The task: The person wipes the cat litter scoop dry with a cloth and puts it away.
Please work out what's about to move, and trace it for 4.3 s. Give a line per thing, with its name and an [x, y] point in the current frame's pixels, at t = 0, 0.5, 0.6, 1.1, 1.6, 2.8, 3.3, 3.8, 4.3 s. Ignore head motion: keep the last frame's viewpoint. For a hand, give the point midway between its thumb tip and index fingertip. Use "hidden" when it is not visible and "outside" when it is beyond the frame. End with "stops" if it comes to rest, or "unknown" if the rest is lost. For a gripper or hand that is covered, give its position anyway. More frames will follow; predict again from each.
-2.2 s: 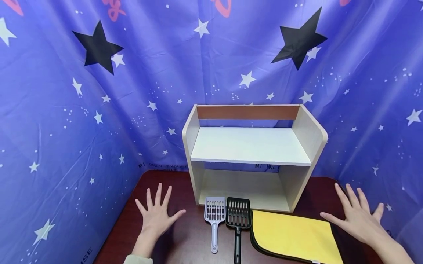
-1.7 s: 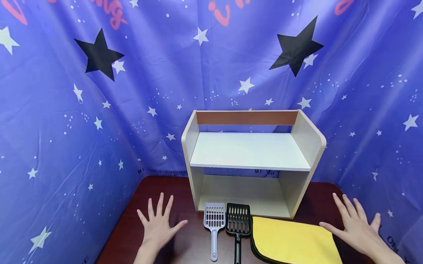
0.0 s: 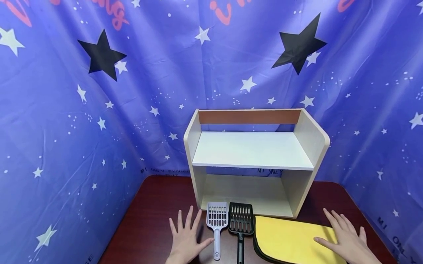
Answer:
left hand: [210, 226] [218, 231] [219, 232] [225, 237] [228, 237] [244, 245] [246, 250] [246, 251] [246, 253]
right hand: [328, 225] [324, 228] [323, 228] [318, 232] [311, 235] [303, 235] stops

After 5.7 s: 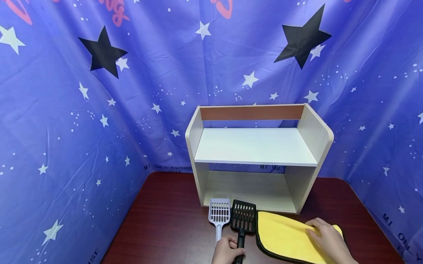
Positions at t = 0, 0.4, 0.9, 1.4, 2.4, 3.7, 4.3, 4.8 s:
black litter scoop: [243, 223] [242, 223] [241, 220] [240, 216] [238, 216] [244, 216] [248, 220] [254, 225]
yellow cloth with black trim: [299, 238] [298, 239] [297, 239] [294, 240] [287, 235] [279, 238] [275, 231] [270, 233]
left hand: [245, 250] [243, 248] [241, 245] [238, 241] [235, 241] [235, 240] [237, 242] [243, 245]
right hand: [310, 230] [310, 231] [310, 232] [306, 232] [299, 226] [285, 224] [273, 217] [260, 215]

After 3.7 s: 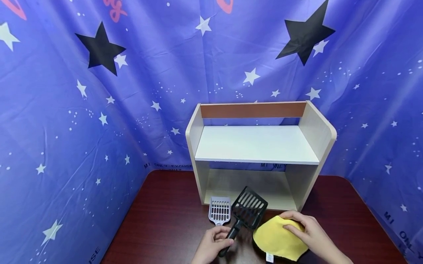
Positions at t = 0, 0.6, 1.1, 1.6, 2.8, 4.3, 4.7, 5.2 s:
black litter scoop: [245, 215] [249, 219] [255, 224] [256, 227] [258, 227] [258, 224] stops
yellow cloth with black trim: [281, 237] [276, 230] [272, 232] [272, 231] [276, 233] [270, 226] [272, 224] [273, 223]
left hand: [236, 238] [238, 241] [244, 244] [247, 245] [243, 240] [248, 241] [246, 242] [244, 242]
right hand: [286, 223] [274, 216] [261, 214] [265, 211] [277, 216] [273, 209] [277, 207] [279, 206]

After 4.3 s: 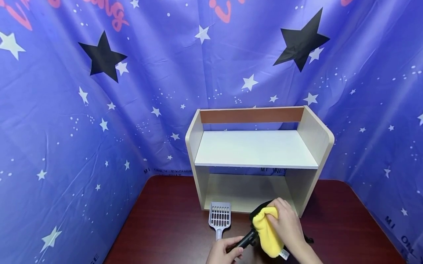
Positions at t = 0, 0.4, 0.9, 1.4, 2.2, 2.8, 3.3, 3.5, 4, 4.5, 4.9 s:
black litter scoop: [258, 229] [258, 228] [256, 227] [255, 228] [248, 228] [253, 233] [252, 233] [250, 234] [248, 233] [248, 231] [247, 229]
yellow cloth with black trim: [270, 231] [272, 229] [273, 228] [278, 222] [286, 205] [267, 208] [258, 215] [256, 215] [257, 215] [261, 214] [265, 212]
left hand: [248, 246] [246, 247] [244, 247] [242, 247] [228, 243] [231, 244] [231, 242] [230, 242] [229, 241] [227, 240] [226, 238]
right hand: [272, 213] [277, 211] [279, 210] [285, 207] [297, 197] [276, 205] [268, 216] [265, 219] [267, 221] [271, 219] [275, 216]

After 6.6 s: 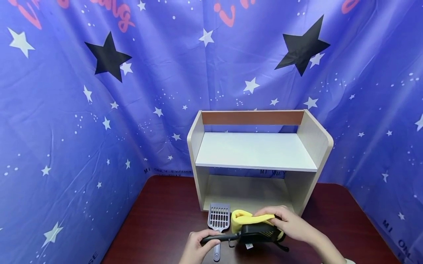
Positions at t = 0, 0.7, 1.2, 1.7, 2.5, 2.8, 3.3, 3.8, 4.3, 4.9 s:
black litter scoop: [251, 235] [246, 230] [243, 227] [241, 228] [253, 236] [249, 231] [242, 223] [240, 206] [241, 209] [243, 208]
yellow cloth with black trim: [254, 221] [271, 224] [276, 228] [277, 227] [260, 222] [271, 224] [278, 231] [272, 216] [271, 213] [268, 220]
left hand: [223, 240] [220, 238] [216, 235] [215, 235] [226, 239] [222, 236] [216, 231] [219, 226] [231, 234] [236, 236]
right hand: [265, 220] [276, 220] [281, 220] [283, 216] [272, 222] [278, 221] [287, 222] [284, 212] [279, 209] [273, 217]

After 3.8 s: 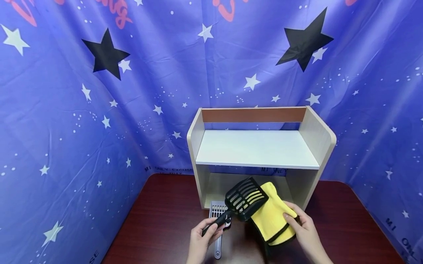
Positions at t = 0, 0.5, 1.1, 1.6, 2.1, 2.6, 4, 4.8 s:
yellow cloth with black trim: [273, 215] [272, 211] [269, 219] [261, 229] [258, 228] [269, 216] [252, 236] [258, 239]
left hand: [220, 225] [231, 233] [237, 235] [236, 233] [233, 233] [236, 238] [243, 233] [239, 231]
right hand: [285, 210] [280, 208] [274, 215] [265, 229] [267, 229] [276, 213] [256, 231] unknown

